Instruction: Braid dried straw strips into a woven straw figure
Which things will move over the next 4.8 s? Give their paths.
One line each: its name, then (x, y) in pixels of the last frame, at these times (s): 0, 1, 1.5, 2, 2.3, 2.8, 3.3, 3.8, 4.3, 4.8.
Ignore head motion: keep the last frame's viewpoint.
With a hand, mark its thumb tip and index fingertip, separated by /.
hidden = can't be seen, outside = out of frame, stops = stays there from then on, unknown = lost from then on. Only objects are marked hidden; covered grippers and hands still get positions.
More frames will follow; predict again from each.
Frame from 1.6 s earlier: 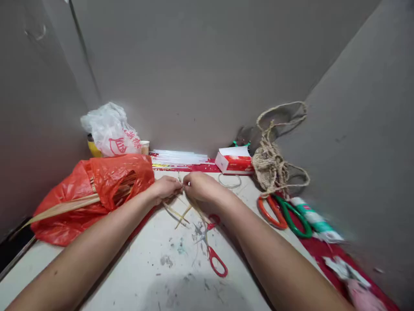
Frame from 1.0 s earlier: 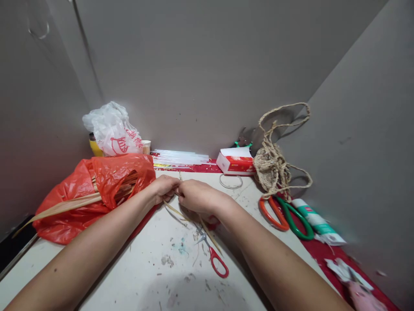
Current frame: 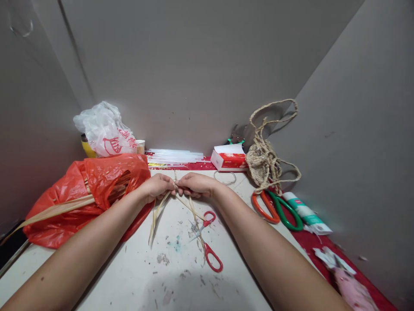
straw braid with loose ends: (175, 189) (182, 199) (180, 193) (179, 191) (178, 191) (178, 191) (175, 194) (172, 197) (172, 192) (173, 192)
long dried straw strip: hidden hidden hidden hidden hidden hidden hidden hidden (187, 191) (194, 181)
left hand: (179, 188)/(176, 190) (187, 208)/(183, 208) (172, 192)/(171, 194) (181, 186)/(176, 191) (180, 186)/(176, 192) (177, 189)/(176, 193) (176, 189)/(174, 192) (174, 188)/(169, 191) (175, 186)/(167, 188) (176, 185)/(168, 188)
right hand: (177, 185)/(180, 192) (175, 188)/(180, 191) (177, 187)/(179, 189) (180, 191)/(182, 194) (180, 192)/(184, 196) (183, 191)/(182, 194) (176, 201)/(177, 206) (177, 194)/(186, 203) (202, 196)/(199, 197) (211, 156)/(213, 156)

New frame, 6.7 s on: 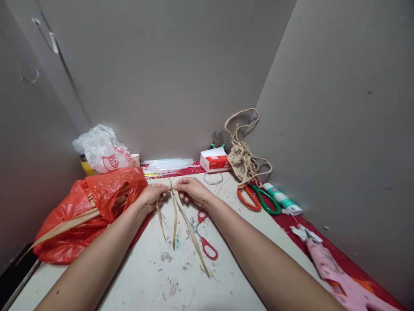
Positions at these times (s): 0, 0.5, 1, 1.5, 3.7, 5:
long dried straw strip: (191, 232) (185, 237) (185, 236) (185, 236) (198, 196) (196, 224)
right hand: (175, 188)/(177, 189) (174, 192)/(177, 193) (175, 192)/(177, 192) (174, 192)/(177, 192) (189, 180)/(191, 176) (176, 178)/(179, 178)

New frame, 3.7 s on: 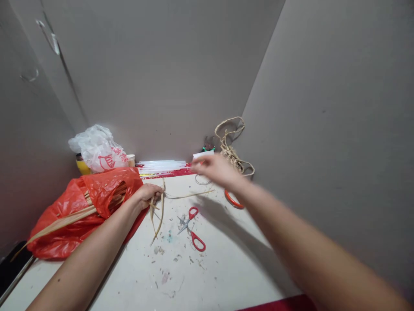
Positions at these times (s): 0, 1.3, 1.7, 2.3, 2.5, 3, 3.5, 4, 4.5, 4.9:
long dried straw strip: (190, 195) (188, 219) (192, 223) (197, 227) (196, 230) (196, 230) (196, 231) (197, 232) stops
left hand: (166, 191)/(158, 193) (164, 193)/(165, 192) (164, 193)/(165, 193) (163, 194)/(163, 193) (162, 194)/(163, 194) (164, 194)/(167, 193) (165, 195)/(160, 199) (173, 210)/(172, 210) (166, 191)/(166, 197) (168, 192)/(166, 198)
right hand: (182, 180)/(184, 177) (171, 178)/(173, 178) unknown

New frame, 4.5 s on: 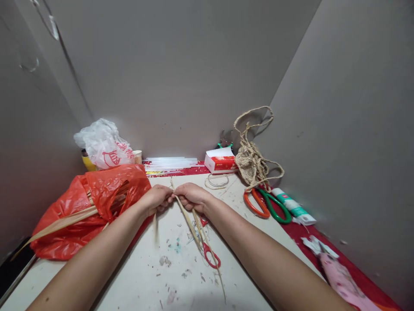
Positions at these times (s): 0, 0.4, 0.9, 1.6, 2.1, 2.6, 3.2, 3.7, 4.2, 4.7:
long dried straw strip: (206, 242) (206, 244) (206, 244) (205, 242) (205, 243) (208, 254) (206, 248) (206, 248) (206, 247) (204, 242)
left hand: (173, 193)/(172, 199) (175, 193)/(172, 199) (174, 195)/(171, 200) (174, 194)/(170, 197) (176, 196)/(172, 199) (179, 204)/(179, 205) (174, 191)/(174, 197) (176, 196)/(173, 201) stops
right hand: (174, 195)/(176, 196) (176, 197)/(179, 202) (177, 197)/(177, 204) (174, 189)/(175, 197) (173, 194)/(177, 201) (175, 195)/(181, 198) (176, 196)/(177, 197) (178, 202)/(181, 204) (175, 209)/(177, 215) (177, 185)/(179, 192)

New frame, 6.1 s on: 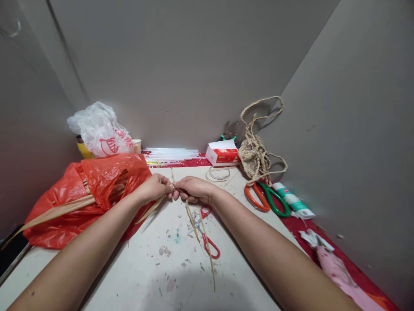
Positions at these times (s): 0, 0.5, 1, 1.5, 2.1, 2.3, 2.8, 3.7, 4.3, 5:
left hand: (174, 191)/(173, 195) (171, 191)/(168, 195) (187, 212)/(183, 217) (175, 188)/(171, 193) (176, 190)/(173, 195) (175, 190)/(172, 194) (177, 191)/(173, 194) (178, 192)/(174, 194) (174, 194)/(172, 198) (183, 214)/(179, 218)
right hand: (173, 184)/(175, 197) (175, 189)/(177, 193) (175, 189)/(180, 192) (176, 191)/(180, 192) (182, 194)/(185, 196) (177, 199)/(181, 205) (180, 190)/(187, 198) (172, 187)/(173, 197) (175, 190)/(177, 195) (175, 191)/(182, 193)

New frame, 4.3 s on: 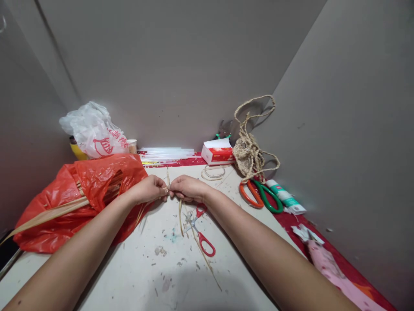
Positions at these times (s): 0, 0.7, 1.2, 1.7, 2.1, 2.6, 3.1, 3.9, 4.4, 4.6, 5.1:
left hand: (169, 193)/(167, 198) (178, 214)/(173, 218) (169, 187)/(164, 192) (172, 189)/(165, 192) (171, 190)/(168, 193) (172, 188)/(167, 190) (172, 191)/(170, 193) (174, 202)/(168, 208) (173, 188)/(168, 195) (173, 188)/(168, 195) (171, 187)/(161, 194)
right hand: (171, 190)/(173, 195) (170, 191)/(177, 192) (171, 190)/(174, 193) (176, 194)/(179, 197) (171, 202)/(174, 210) (173, 178)/(177, 188) (171, 189)/(176, 196) (170, 190)/(175, 191) (171, 191)/(172, 196) (170, 193)/(173, 200) (181, 193)/(191, 199)

